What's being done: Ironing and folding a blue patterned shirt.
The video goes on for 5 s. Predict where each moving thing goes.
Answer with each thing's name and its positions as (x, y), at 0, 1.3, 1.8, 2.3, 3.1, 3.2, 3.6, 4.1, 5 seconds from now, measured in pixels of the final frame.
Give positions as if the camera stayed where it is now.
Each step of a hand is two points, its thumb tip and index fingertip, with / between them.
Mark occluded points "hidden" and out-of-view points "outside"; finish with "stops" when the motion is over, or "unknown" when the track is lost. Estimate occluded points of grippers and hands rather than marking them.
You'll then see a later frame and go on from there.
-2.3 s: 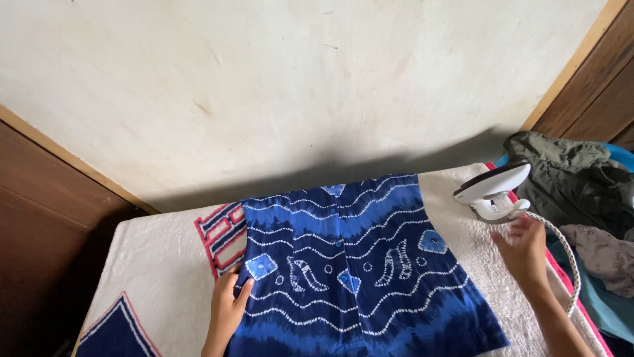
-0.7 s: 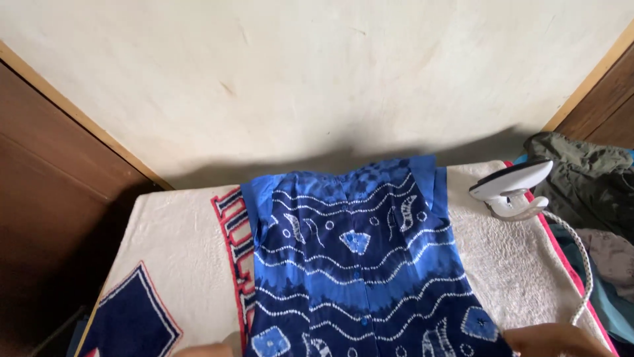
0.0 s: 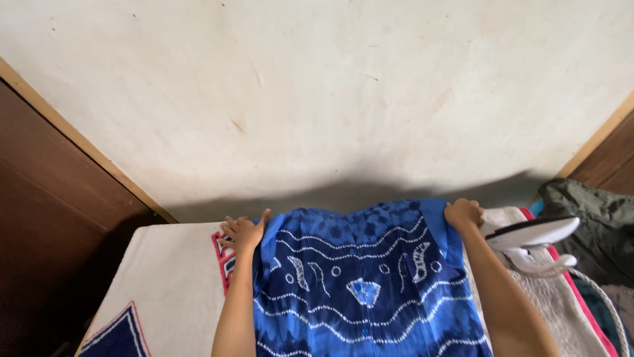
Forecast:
white electric iron: (532, 243) (532, 243) (532, 243) (532, 243) (450, 338) (438, 338) (416, 243) (429, 283) (395, 222)
left hand: (268, 214)/(239, 218) (258, 298)/(225, 287) outside/(259, 346) outside/(255, 349) (402, 340)/(377, 292) (404, 346)/(377, 298) outside/(386, 304) (400, 347)/(376, 300) (384, 331)/(379, 298)
right hand: (445, 204)/(457, 205) (442, 258)/(456, 245) outside/(486, 338) (510, 348)/(533, 327) (455, 329)/(453, 300) (442, 338)/(440, 305) (413, 221)/(413, 205) (419, 263)/(408, 248) (382, 202)/(380, 188)

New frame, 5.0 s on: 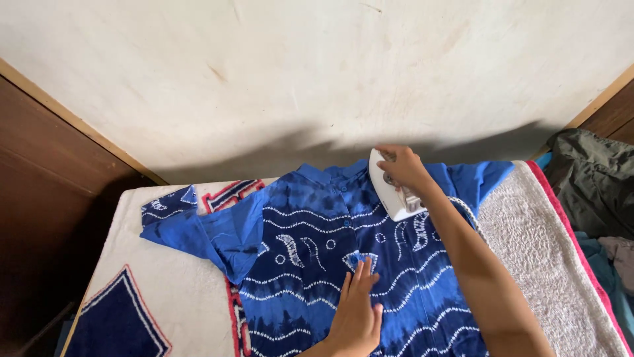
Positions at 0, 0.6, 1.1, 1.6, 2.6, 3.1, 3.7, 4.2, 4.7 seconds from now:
white electric iron: (393, 186) (405, 314) (375, 195) (408, 306) (418, 245) (436, 247) (435, 232) (443, 309) (381, 199)
left hand: (378, 307)/(373, 273) (338, 268)/(343, 244) (347, 267)/(341, 245) (349, 268)/(344, 246) (353, 267)/(349, 246) (353, 267)/(349, 246) (353, 268)/(349, 246) (353, 270)/(350, 248) (341, 270)/(333, 245)
right hand: (379, 166)/(377, 149) (396, 307)/(383, 275) (362, 169)/(365, 154) (402, 311)/(397, 271) (411, 233)/(403, 208) (434, 235)/(434, 209) (430, 227)/(421, 203) (447, 322)/(432, 292) (369, 189)/(368, 164)

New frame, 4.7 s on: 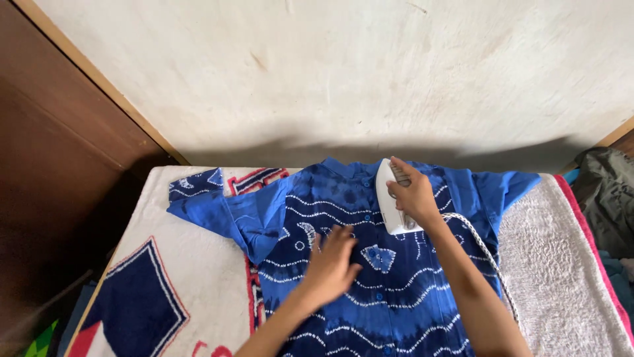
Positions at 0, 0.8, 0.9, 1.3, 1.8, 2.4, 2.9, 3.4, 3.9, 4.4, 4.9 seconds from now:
white electric iron: (399, 198) (342, 294) (322, 320) (334, 241) (332, 232) (323, 274) (322, 228) (322, 281) (338, 192) (346, 282) (348, 231)
left hand: (354, 262)/(348, 238) (269, 238)/(248, 224) (260, 234)/(248, 227) (261, 234)/(250, 232) (258, 223)/(235, 214) (280, 187)/(274, 185) (279, 187)/(274, 186) (280, 187)/(275, 186) (277, 186)/(271, 183) (304, 198)/(305, 191) (303, 201)/(303, 188)
right hand: (389, 187)/(390, 162) (348, 300)/(323, 277) (328, 324)/(300, 307) (332, 231)/(319, 209) (328, 227)/(307, 203) (322, 272)/(300, 252) (314, 222)/(297, 197) (323, 283)/(302, 262) (335, 179)/(324, 160) (332, 279)/(330, 257) (337, 211)/(340, 201)

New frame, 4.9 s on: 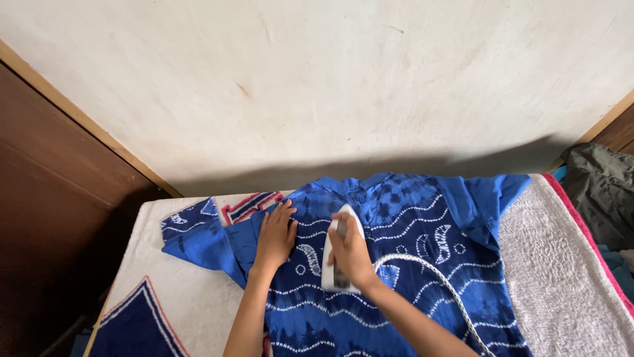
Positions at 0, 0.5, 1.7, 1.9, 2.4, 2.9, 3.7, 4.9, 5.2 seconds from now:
blue patterned shirt: (382, 272) (382, 272) (382, 272) (382, 272) (375, 274) (377, 282) (384, 290) (347, 279) (347, 279)
white electric iron: (343, 251) (340, 257) outside (309, 343) (286, 269) (285, 281) (323, 327) (308, 277) (293, 230)
left hand: (294, 222)/(292, 209) (291, 220)/(280, 203) (269, 231)/(243, 213) (266, 230)/(241, 212) (238, 233)/(220, 228) (224, 232)/(216, 234) (253, 230)/(253, 216) (262, 219)/(257, 210) (258, 219)/(254, 208)
right hand: (329, 231)/(331, 220) (326, 236)/(325, 222) outside (297, 356)/(287, 311) (262, 259)/(259, 232) (259, 279)/(251, 258) (305, 327)/(288, 298) (290, 262)/(289, 234) (277, 211)/(281, 191)

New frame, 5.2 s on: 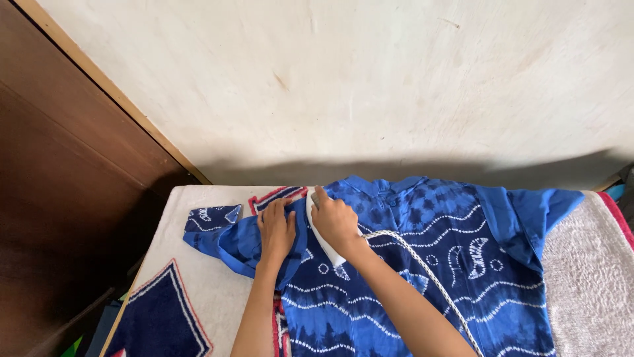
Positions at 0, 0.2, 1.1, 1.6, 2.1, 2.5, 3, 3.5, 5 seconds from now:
white electric iron: (327, 227) (328, 216) (357, 219) (357, 249) (335, 336) (342, 301) (347, 232) (347, 288) (444, 259)
left hand: (292, 213)/(289, 201) (299, 215)/(298, 205) (305, 221)/(303, 207) (303, 222)/(303, 208) (303, 222)/(302, 208) (302, 223)/(302, 209) (300, 224)/(301, 210) (299, 222)/(304, 210) (335, 238)/(336, 222)
right hand: (312, 207)/(318, 187) (314, 194)/(321, 176) (349, 197)/(356, 176) (341, 233)/(338, 207) (319, 341)/(300, 307) (327, 285)/(319, 260) (336, 208)/(343, 188) (324, 273)/(320, 242) (431, 244)/(425, 211)

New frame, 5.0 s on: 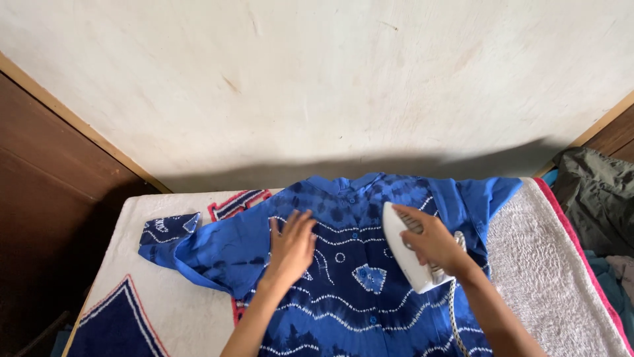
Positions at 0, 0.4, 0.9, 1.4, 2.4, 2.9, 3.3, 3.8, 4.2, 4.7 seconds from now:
white electric iron: (414, 248) (387, 221) (401, 284) (392, 256) (454, 273) (453, 283) (473, 296) outside (579, 218) (565, 234)
left hand: (310, 236)/(310, 220) (340, 248)/(336, 228) (338, 248)/(335, 228) (337, 249)/(334, 230) (304, 235)/(300, 219) (304, 237)/(299, 221) (290, 255)/(288, 239) (207, 259)/(196, 267) (248, 265)/(230, 276) (253, 256)/(263, 248)
right hand: (401, 234)/(394, 204) (376, 210)/(368, 183) (391, 272)/(374, 240) (379, 245)/(369, 213) (448, 257)/(449, 224) (438, 269)/(436, 237) (463, 279)/(462, 246) (617, 273)/outside (545, 254)/(568, 240) (537, 273)/(560, 257)

